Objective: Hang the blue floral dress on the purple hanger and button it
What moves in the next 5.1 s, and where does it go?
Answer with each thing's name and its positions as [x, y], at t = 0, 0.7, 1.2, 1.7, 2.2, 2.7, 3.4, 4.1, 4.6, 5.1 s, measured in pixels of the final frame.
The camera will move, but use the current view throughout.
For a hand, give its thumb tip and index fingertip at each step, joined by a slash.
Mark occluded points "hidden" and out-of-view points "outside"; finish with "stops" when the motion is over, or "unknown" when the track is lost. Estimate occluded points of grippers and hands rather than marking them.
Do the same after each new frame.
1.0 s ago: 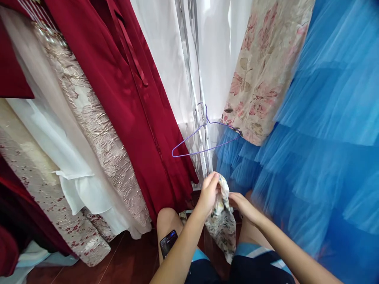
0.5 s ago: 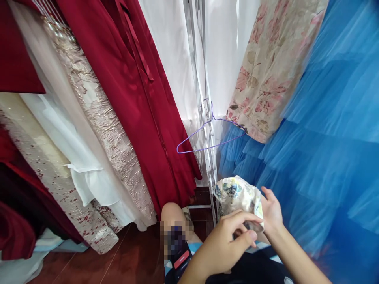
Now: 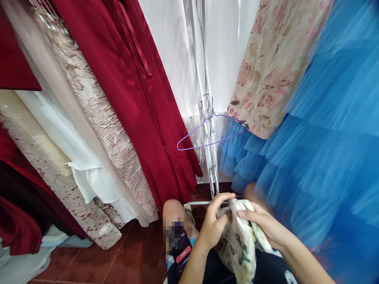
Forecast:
blue floral dress: [240, 241] [240, 243] [244, 238] [231, 214] [222, 205] [225, 200] [209, 186] [214, 198] [206, 189] [195, 177]
left hand: [230, 211]/[233, 198] [230, 222]/[225, 221] unknown
right hand: [238, 212]/[236, 210] [236, 221]/[238, 227] [243, 214]/[241, 222] [262, 181]/[254, 179] [258, 180]/[251, 176] [262, 159]/[264, 160] [242, 141]/[235, 136] [230, 153]/[220, 139] [233, 154]/[222, 143] [232, 159]/[220, 147]

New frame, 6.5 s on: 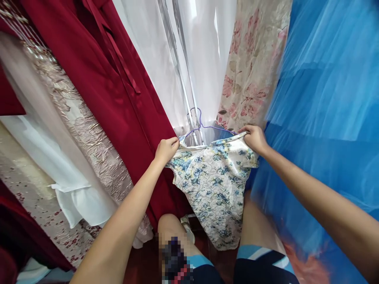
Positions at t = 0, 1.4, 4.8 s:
blue floral dress: [213, 183] [211, 178] [197, 200]
left hand: [178, 142]/[177, 148] [182, 133]/[180, 141] [160, 210]/[169, 198]
right hand: [247, 137]/[239, 133] [245, 125]/[248, 135] [214, 219]/[220, 225]

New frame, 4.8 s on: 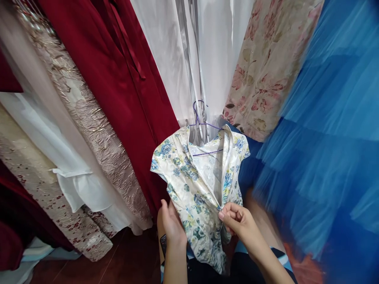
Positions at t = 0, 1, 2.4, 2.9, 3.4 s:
blue floral dress: [201, 193] [205, 177] [202, 173] [206, 177] [206, 176]
left hand: [162, 201]/[172, 189] [220, 213]/[222, 213] [217, 217]/[222, 214] [212, 187]/[213, 186] [206, 140]/[205, 142]
right hand: [219, 214]/[224, 220] [220, 212]/[225, 222] [201, 137]/[204, 142] [205, 138]/[205, 142] [206, 145]/[209, 149]

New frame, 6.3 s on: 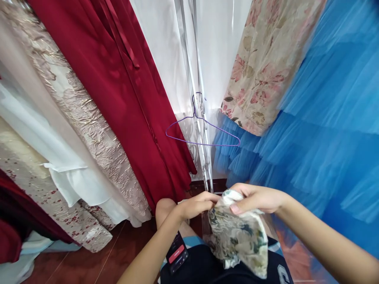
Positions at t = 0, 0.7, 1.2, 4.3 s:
blue floral dress: [237, 233] [211, 176] [203, 166] [189, 176]
left hand: [219, 205]/[221, 210] [185, 158]/[184, 162] [175, 164]/[176, 165] unknown
right hand: [232, 215]/[237, 219] [218, 119]/[225, 125] [214, 126]/[223, 132] [227, 175]/[229, 152]

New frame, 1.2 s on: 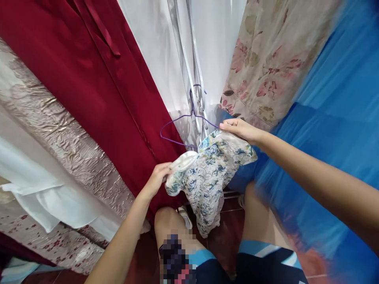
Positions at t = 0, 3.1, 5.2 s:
blue floral dress: [207, 174] [191, 188] [204, 168]
purple wire hanger: [193, 129] hidden [204, 127]
right hand: [218, 125]/[228, 132] [235, 182]/[235, 154] [244, 150]/[257, 137]

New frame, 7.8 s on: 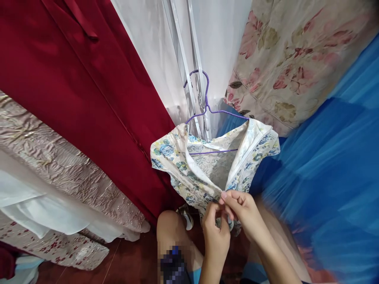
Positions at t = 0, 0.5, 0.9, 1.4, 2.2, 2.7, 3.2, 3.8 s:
blue floral dress: [214, 166] [204, 170] [207, 159] [213, 158] [236, 169] [243, 163] [241, 205] [227, 224]
left hand: [224, 211]/[226, 216] [221, 217]/[231, 212] [218, 192]/[224, 190] [207, 124]/[207, 129] [201, 162]/[200, 161] [223, 168]/[226, 171] [238, 196]/[245, 197] [237, 236]/[228, 205]
right hand: [222, 192]/[221, 206] [211, 134]/[209, 147] [213, 129]/[208, 142] [211, 136]/[210, 148] [229, 172]/[228, 183] [247, 178]/[246, 183] [238, 181]/[236, 194] [222, 198]/[214, 194]

